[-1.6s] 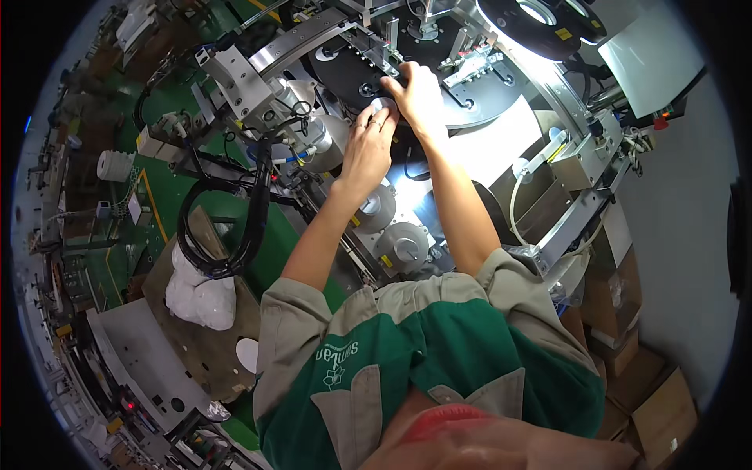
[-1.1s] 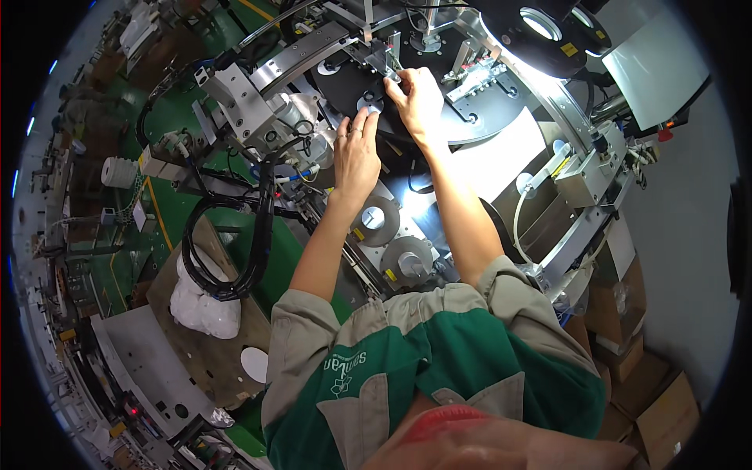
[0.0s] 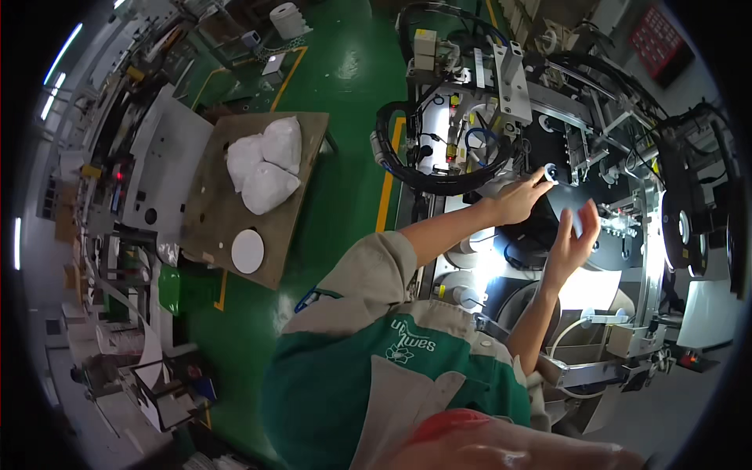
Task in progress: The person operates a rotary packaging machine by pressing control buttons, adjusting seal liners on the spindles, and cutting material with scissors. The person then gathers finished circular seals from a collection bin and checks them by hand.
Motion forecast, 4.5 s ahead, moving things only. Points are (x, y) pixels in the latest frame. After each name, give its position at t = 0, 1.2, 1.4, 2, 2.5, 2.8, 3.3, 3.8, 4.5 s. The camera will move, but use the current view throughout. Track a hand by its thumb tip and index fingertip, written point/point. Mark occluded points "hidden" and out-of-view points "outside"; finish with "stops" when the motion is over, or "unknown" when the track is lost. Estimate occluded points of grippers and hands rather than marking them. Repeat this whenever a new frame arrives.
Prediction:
left hand: (527, 192)/(545, 180) (376, 252)/(378, 245) (389, 237)/(391, 230) (432, 198)/(434, 185) (450, 195)/(446, 184) (457, 197)/(455, 193) (461, 198)/(460, 192) (465, 196)/(466, 192) (464, 195)/(462, 187)
right hand: (569, 209)/(587, 202) (664, 203)/(668, 200) (683, 235)/(685, 232) (700, 345)/(702, 341) (696, 361)/(699, 355) (694, 359)/(698, 352) (695, 364)/(697, 359) stops

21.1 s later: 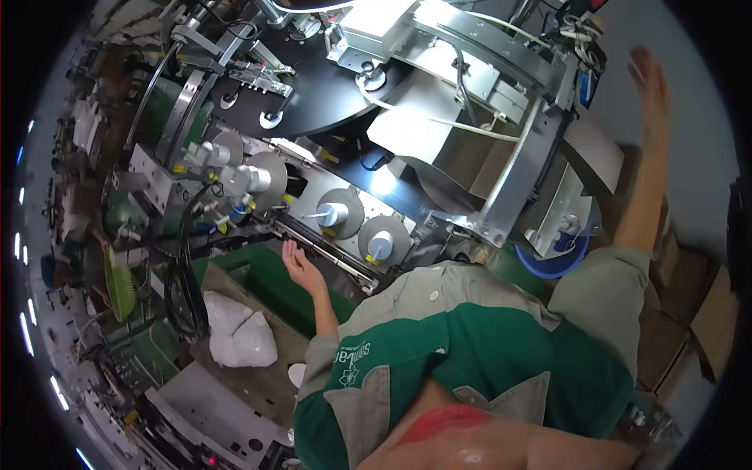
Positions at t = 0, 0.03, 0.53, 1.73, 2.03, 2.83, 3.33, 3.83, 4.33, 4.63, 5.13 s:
round silver-white seal disc: hidden hidden hidden hidden (570, 246) (340, 231) (356, 201) (356, 198) (355, 201) stops
round silver-white seal disc: hidden hidden hidden hidden hidden (360, 224) (370, 194) (372, 195) (374, 198) stops
left hand: (296, 246)/(287, 238) (299, 255)/(292, 248) (404, 295)/(404, 290) (461, 299)/(462, 294) (487, 294)/(487, 286) (335, 242)/(344, 239) (359, 208)/(358, 206) (360, 206)/(357, 207) stops
right hand: (650, 59)/(638, 46) (656, 82)/(645, 70) (571, 234)/(564, 233) (553, 236)/(550, 234) (570, 258)/(570, 255) (383, 221)/(379, 222) (389, 190)/(389, 177) (378, 195)/(379, 187) (383, 202)/(383, 195) (390, 206)/(386, 204) (377, 205)/(381, 194)

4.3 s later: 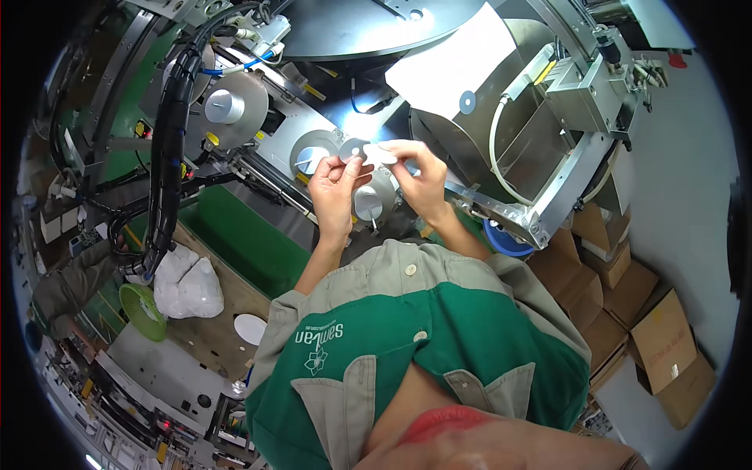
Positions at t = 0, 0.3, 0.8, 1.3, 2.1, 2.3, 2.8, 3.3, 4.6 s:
round silver-white seal disc: (354, 153) (354, 154) (350, 156) (351, 156) (353, 156) (352, 154) (347, 149) (334, 190) hidden
round silver-white seal disc: (380, 154) (379, 163) (373, 156) (374, 158) (375, 152) (374, 147) (373, 140) (370, 181) hidden
left hand: (355, 160)/(353, 161) (355, 164)/(351, 161) (356, 165)/(350, 165) (356, 166)/(350, 164) (357, 165)/(351, 161) (355, 163)/(351, 158) (350, 157)/(345, 154) (351, 198)/(337, 198) (295, 236)/(295, 233)
right hand: (389, 160)/(393, 154) (398, 167)/(399, 166) (382, 163)/(387, 150) (396, 139)/(383, 147) (385, 145)/(384, 136) (386, 139)/(392, 123) (384, 164)/(384, 138) (379, 189)/(377, 176) (688, 135)/(691, 122)

